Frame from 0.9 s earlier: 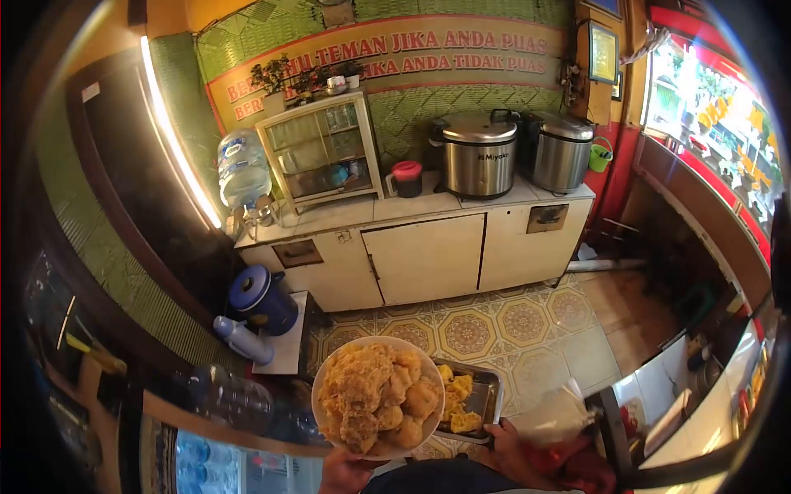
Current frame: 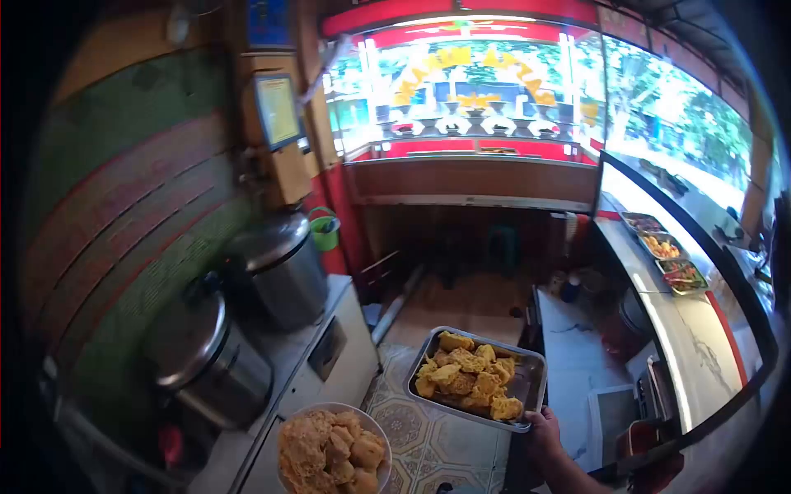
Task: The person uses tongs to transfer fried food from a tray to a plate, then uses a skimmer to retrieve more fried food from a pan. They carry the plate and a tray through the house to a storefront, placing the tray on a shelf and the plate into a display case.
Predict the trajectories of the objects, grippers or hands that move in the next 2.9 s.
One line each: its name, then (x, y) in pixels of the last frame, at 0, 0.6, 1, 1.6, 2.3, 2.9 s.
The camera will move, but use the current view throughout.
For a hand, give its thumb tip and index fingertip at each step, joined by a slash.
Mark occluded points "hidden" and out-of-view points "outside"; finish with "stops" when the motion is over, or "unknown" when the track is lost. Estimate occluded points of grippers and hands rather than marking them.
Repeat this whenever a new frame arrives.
white plate of fried food: (334, 452) (405, 306) (452, 272) (500, 248) (509, 242) (514, 243)
metal tray of yellow fried food: (477, 378) (608, 285) (674, 321) (687, 279) (687, 273) (646, 227)
left hand: outside/(342, 477) (381, 326)/(392, 322) (421, 288)/(431, 289) (488, 252)/(494, 256) (497, 244)/(505, 249) (485, 248)/(497, 249)
right hand: (528, 412)/(527, 404) (628, 365)/(633, 362) (674, 382)/(677, 391) (679, 327)/(679, 328) (682, 317)/(680, 319) (554, 238)/(548, 241)

